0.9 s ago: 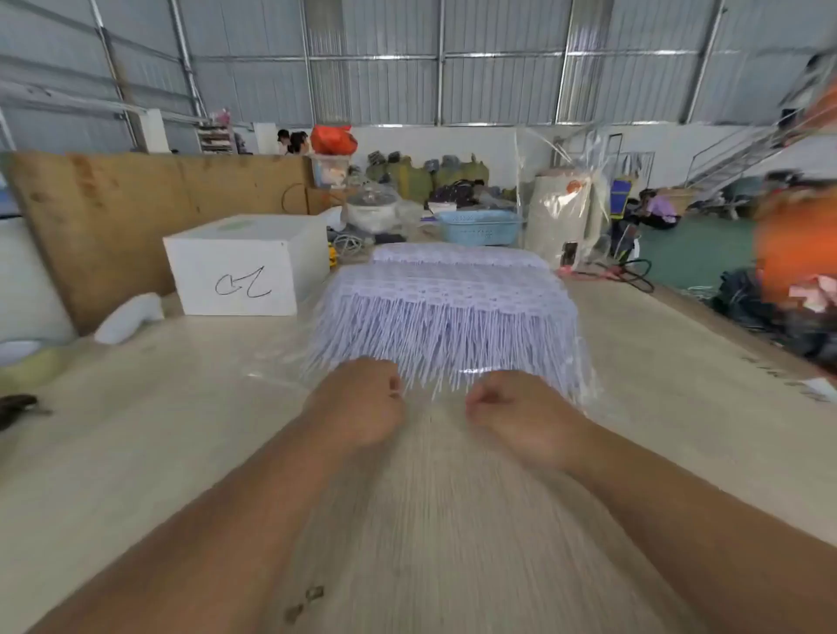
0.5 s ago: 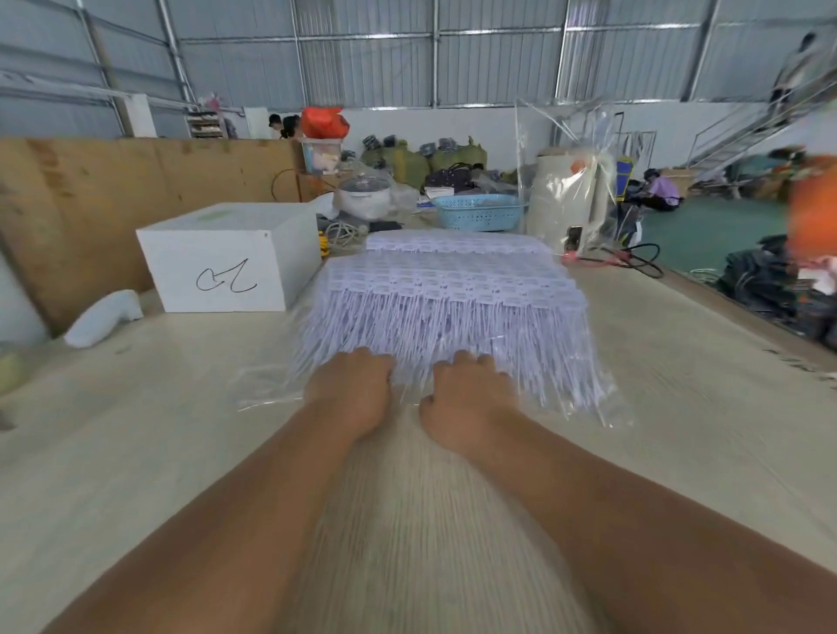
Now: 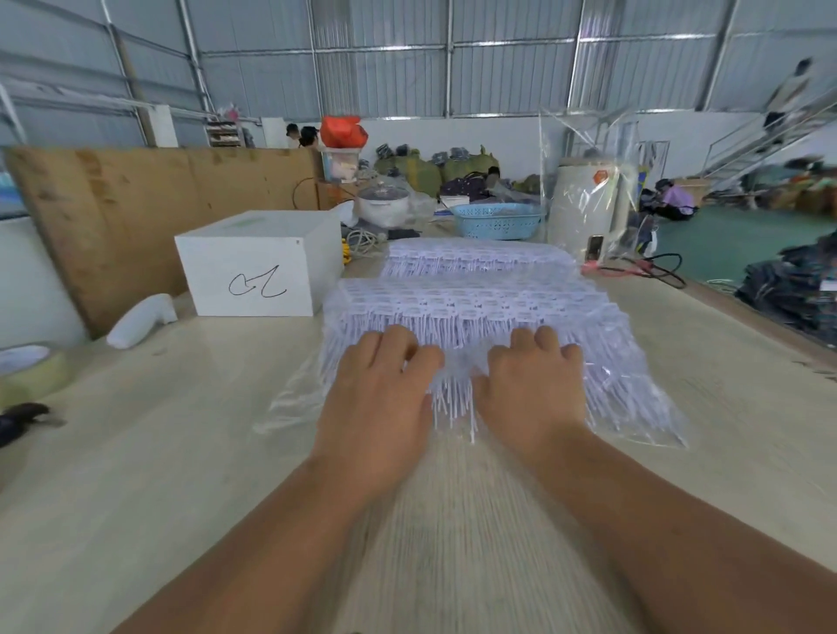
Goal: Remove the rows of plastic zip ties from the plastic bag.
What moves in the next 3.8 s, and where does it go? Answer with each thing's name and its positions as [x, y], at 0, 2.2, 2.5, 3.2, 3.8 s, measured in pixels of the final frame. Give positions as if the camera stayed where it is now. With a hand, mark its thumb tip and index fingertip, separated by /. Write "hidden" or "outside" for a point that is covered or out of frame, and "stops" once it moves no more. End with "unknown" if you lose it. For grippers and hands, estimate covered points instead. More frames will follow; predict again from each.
set of white zip ties: hidden hidden [454, 347] [481, 371] [515, 377]
left hand: [421, 408]/[429, 380] [405, 363]/[388, 312] [414, 353]/[400, 304] [422, 360]/[416, 339] [453, 348]/[457, 357]
right hand: [480, 366]/[501, 364] [414, 360]/[422, 323] [432, 364]/[430, 354] [448, 369]/[468, 371] [489, 377]/[514, 379]

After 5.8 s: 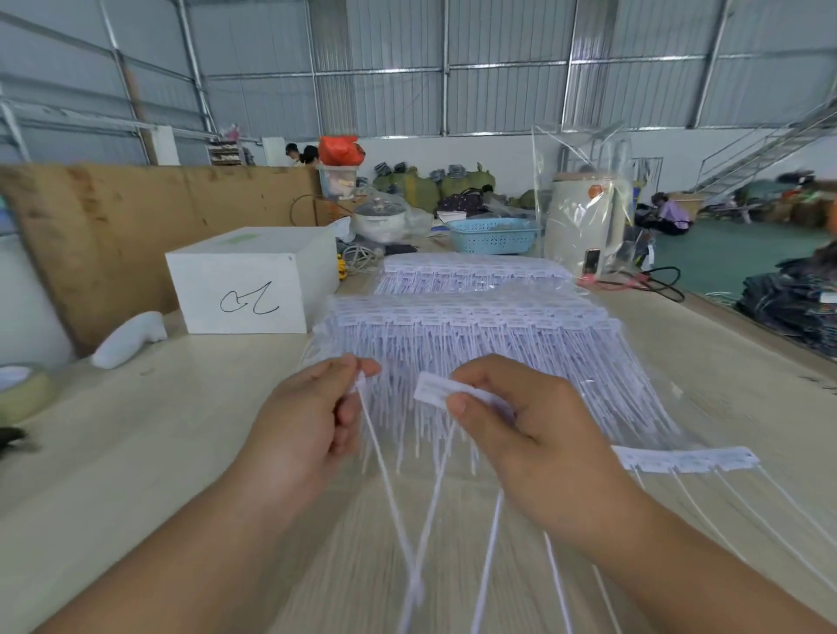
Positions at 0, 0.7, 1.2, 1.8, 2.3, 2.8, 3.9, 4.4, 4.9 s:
set of white zip ties: [497, 408] [481, 439] [478, 437] [472, 422] [462, 428] [460, 409] [457, 421] [453, 425] [451, 429]
left hand: [352, 355]/[377, 367] [443, 390]/[454, 433] [438, 419]/[456, 422] [433, 396]/[469, 411] [436, 392]/[437, 422] [420, 382]/[418, 403] [420, 392]/[416, 416] [431, 403]/[435, 416] [444, 413]/[451, 426]
right hand: [450, 398]/[447, 410] [440, 427]/[429, 369] [444, 445]/[478, 470] [443, 432]/[442, 406] [434, 448]/[427, 423] [448, 412]/[480, 447] [426, 438]/[430, 412] [445, 436]/[495, 464] [418, 445]/[414, 440]

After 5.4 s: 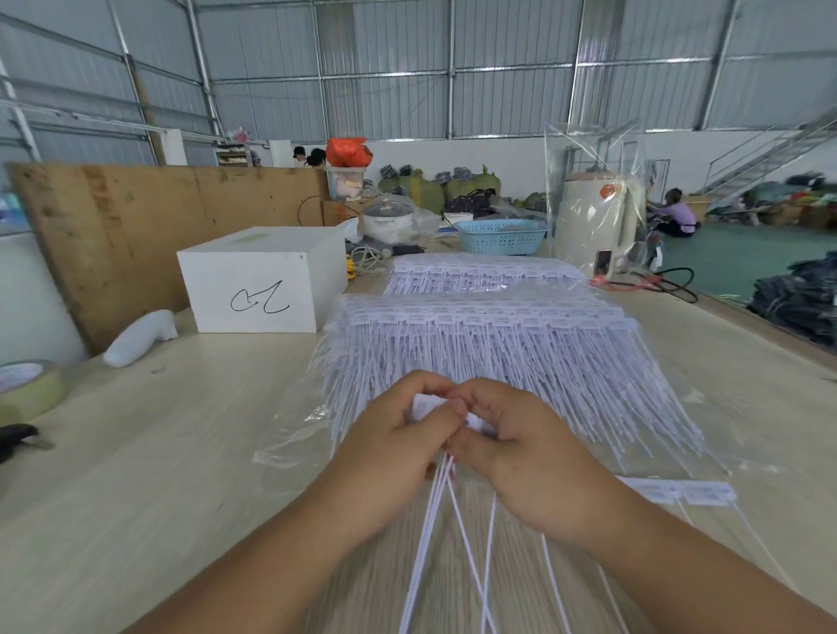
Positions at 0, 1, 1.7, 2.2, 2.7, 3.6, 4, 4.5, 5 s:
set of white zip ties: [460, 418] [473, 400] [464, 418] [455, 412] [448, 389] [458, 417] [435, 401] [427, 387] [340, 378]
left hand: [457, 403]/[470, 398] [463, 371]/[469, 376] [488, 389]/[479, 399] [446, 392]/[443, 388] [443, 365]/[438, 372] [462, 383]/[468, 377] [430, 382]/[431, 377] [416, 360]/[407, 365] [345, 351]/[343, 354]
right hand: [436, 427]/[427, 418] [464, 403]/[492, 429] [436, 422]/[439, 337] [459, 428]/[492, 456] [452, 400]/[485, 434] [440, 436]/[450, 394] [446, 433]/[464, 442] [436, 402]/[484, 433] [474, 353]/[515, 402]

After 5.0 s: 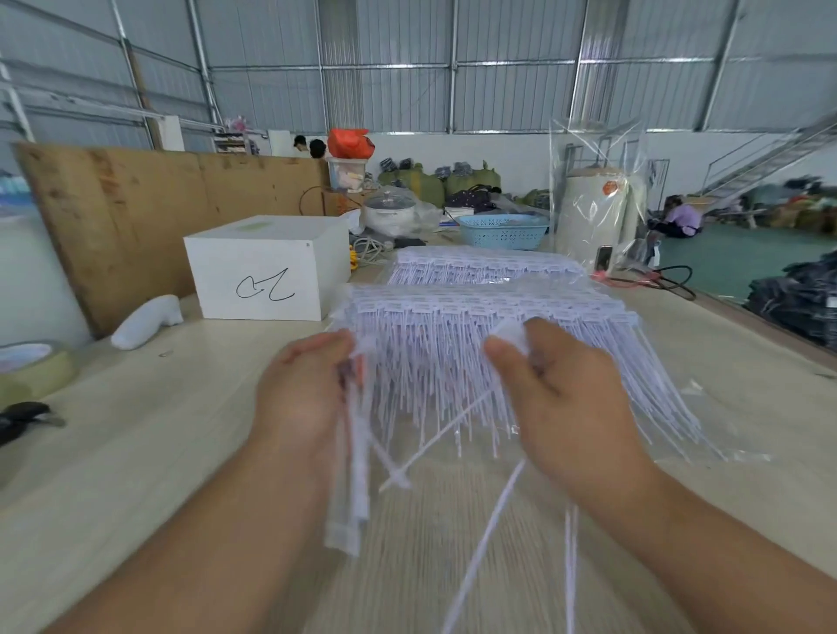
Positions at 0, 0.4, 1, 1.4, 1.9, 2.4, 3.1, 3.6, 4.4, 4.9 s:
set of white zip ties: [356, 359] [451, 391] [448, 381] [431, 369] [447, 391] [431, 368] [441, 383] [453, 385] [463, 377] [444, 377]
left hand: [359, 335]/[357, 338] [476, 366]/[459, 371] [450, 372]/[434, 361] [436, 356]/[418, 351] [473, 398]/[460, 370] [438, 356]/[421, 343] [455, 373]/[449, 352] [437, 360]/[445, 322] [477, 385]/[497, 367] [477, 413]/[497, 389]
right hand: [487, 337]/[526, 384] [443, 415]/[456, 391] [469, 399]/[493, 423] [492, 367]/[499, 356] [443, 413]/[442, 365] [457, 385]/[494, 424] [440, 404]/[428, 382] [438, 415]/[421, 383] [437, 392]/[454, 350] [433, 416]/[455, 311]

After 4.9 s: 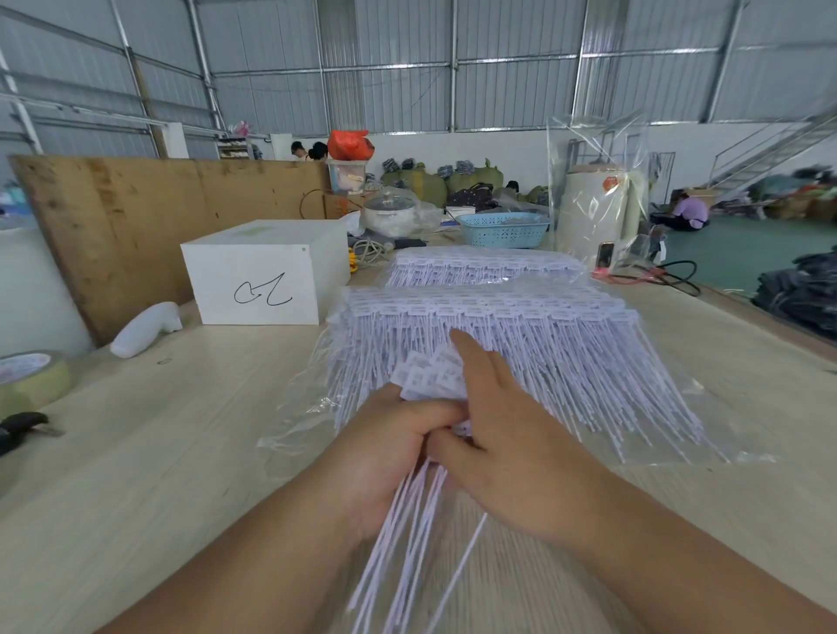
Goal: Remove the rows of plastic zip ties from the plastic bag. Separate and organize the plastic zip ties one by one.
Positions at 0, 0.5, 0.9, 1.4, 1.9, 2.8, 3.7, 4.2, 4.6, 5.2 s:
set of white zip ties: [434, 382] [414, 361] [398, 355] [444, 370] [422, 354] [431, 341] [426, 370] [248, 344] [262, 387] [251, 404]
left hand: [468, 418]/[489, 393] [455, 373]/[454, 371] [436, 367]/[436, 364] [489, 373]/[507, 381] [452, 403]/[463, 377] [474, 371]/[455, 316] [473, 399]/[452, 382] [269, 370]/[263, 359] [278, 399]/[246, 347] [392, 400]/[394, 415]
right hand: [423, 423]/[444, 315] [438, 399]/[437, 443] [438, 403]/[463, 420] [476, 358]/[476, 401] [451, 381]/[451, 351] [412, 412]/[424, 450] [428, 430]/[411, 455] [407, 468]/[414, 469] [421, 462]/[423, 460] [412, 464]/[424, 396]

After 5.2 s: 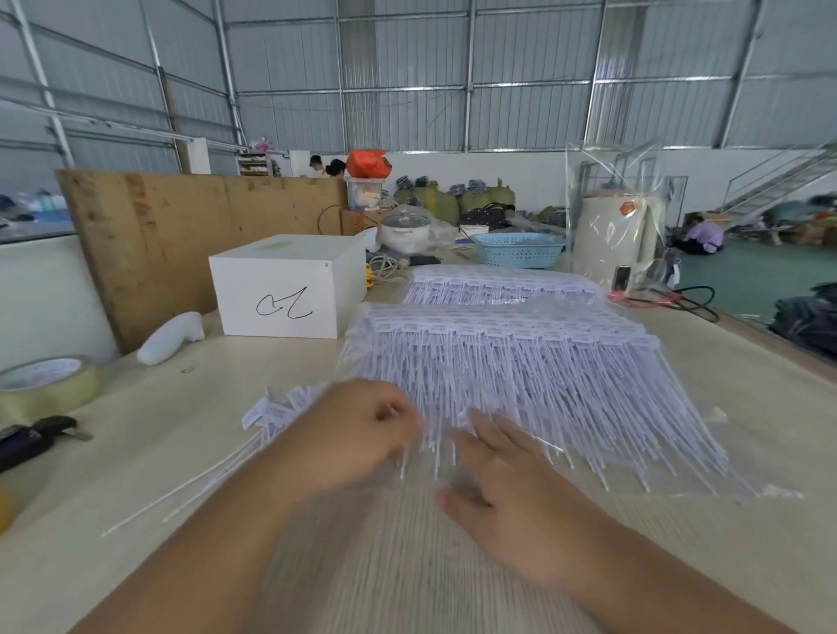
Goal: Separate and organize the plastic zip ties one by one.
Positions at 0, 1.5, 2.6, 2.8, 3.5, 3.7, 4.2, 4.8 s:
clear plastic bag of white zip ties: [513, 376] [497, 372] [506, 374] [500, 373] [508, 386] [513, 386] [491, 391] [491, 391]
row of white zip ties: hidden hidden [481, 356] [499, 331] [505, 415] [504, 421] [472, 334] [516, 355]
left hand: [416, 418]/[418, 434] [393, 408]/[404, 392] [398, 371]/[410, 364] [405, 374]/[424, 370] [408, 360]/[407, 345] [399, 355]/[398, 339] [345, 323]/[337, 330] [383, 351]/[380, 366]
right hand: [435, 483]/[446, 415] [401, 368]/[418, 346] [435, 357]/[455, 366] [451, 332]/[477, 338] [436, 416]/[491, 419] [437, 422]/[491, 424] [443, 355]/[491, 335] [497, 350]/[530, 357]

